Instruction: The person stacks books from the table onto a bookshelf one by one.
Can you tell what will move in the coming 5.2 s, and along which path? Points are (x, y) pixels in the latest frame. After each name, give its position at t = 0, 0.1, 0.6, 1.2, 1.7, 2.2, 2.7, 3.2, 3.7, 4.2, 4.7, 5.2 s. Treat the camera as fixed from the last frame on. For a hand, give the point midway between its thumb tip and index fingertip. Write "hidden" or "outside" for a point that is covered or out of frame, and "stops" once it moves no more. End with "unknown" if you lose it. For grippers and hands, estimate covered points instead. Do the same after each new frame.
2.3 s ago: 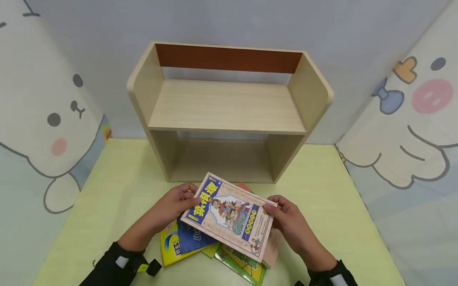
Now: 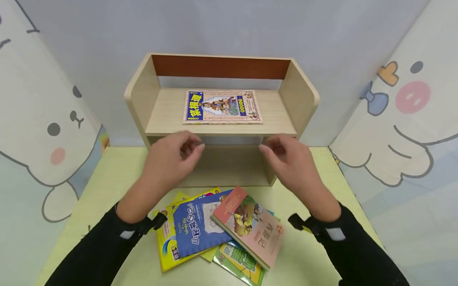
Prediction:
pink illustrated book: (248, 226) (248, 226) (246, 222) (234, 192) (220, 163) (218, 160) (217, 162) (217, 163) (215, 160) stops
dark blue book with cartoon sketch: (203, 223) (203, 223) (203, 223) (203, 223) (203, 223) (203, 223) (203, 223) (203, 223) (203, 223) (209, 220) (210, 211) (214, 177)
left hand: (205, 146) (210, 169) (231, 199) (210, 185) (199, 163) (204, 160) (203, 164) (203, 167) (182, 182) (180, 218) (187, 207) (193, 171)
right hand: (267, 146) (271, 172) (279, 224) (273, 187) (248, 156) (243, 156) (242, 158) (241, 157) (246, 181) (244, 205) (244, 205) (248, 173)

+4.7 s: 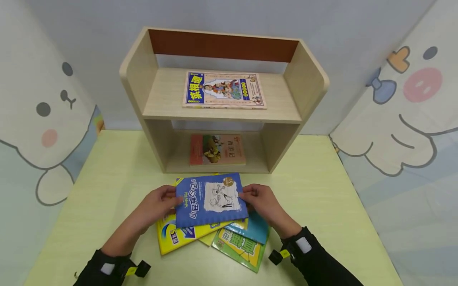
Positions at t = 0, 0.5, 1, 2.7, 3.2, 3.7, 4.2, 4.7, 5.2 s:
dark blue book with cartoon sketch: (211, 200) (216, 165) (217, 145) (218, 149) (218, 149) (218, 149) hidden hidden hidden
yellow workbook with magenta title panel: (182, 233) (182, 233) (182, 233) (182, 233) (192, 217) (195, 210) (213, 162) (218, 148) (218, 149)
left hand: (186, 195) (192, 158) (197, 137) unknown
right hand: (244, 193) (249, 162) (248, 145) (235, 194) (229, 206) (235, 199) (251, 160) (248, 148) (246, 147)

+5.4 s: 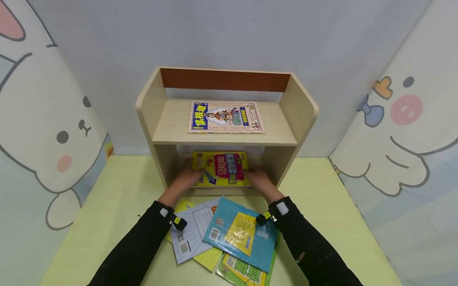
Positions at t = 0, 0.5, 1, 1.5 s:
turquoise book with yellow panel: (241, 233) (241, 233) (237, 221) hidden
left hand: (204, 163) (214, 197) (219, 215) unknown
right hand: (248, 170) (270, 201) (272, 222) unknown

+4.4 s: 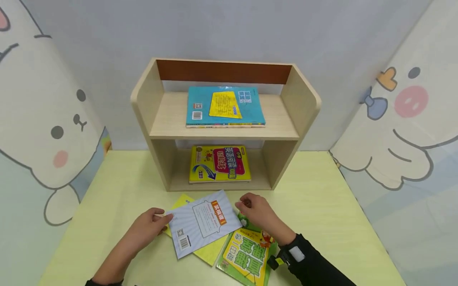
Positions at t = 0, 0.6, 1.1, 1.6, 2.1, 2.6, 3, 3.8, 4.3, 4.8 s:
pale lavender booklet with orange label: (204, 223) (209, 222) (216, 183) (219, 158) stops
green and yellow workbook: (249, 250) (249, 250) (249, 250) (249, 250) (249, 250) (249, 250) (249, 250) (247, 250) (240, 267) hidden
left hand: (173, 213) (182, 216) (194, 175) (199, 148) (202, 152) (204, 153) (203, 166) (220, 245) (220, 245) unknown
right hand: (241, 202) (238, 204) (246, 173) (249, 155) (247, 159) (247, 159) (247, 162) (257, 217) (249, 229) unknown

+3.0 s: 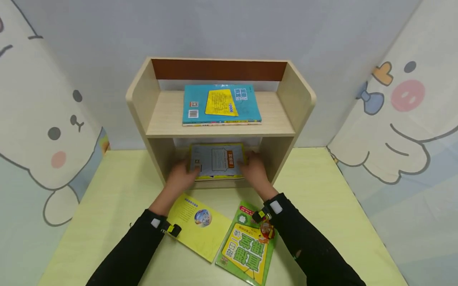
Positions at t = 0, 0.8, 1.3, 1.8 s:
green and yellow workbook: (246, 244) (245, 247) (238, 264) hidden
left hand: (201, 164) (219, 243) (218, 242) unknown
right hand: (245, 159) (256, 215) (247, 226) unknown

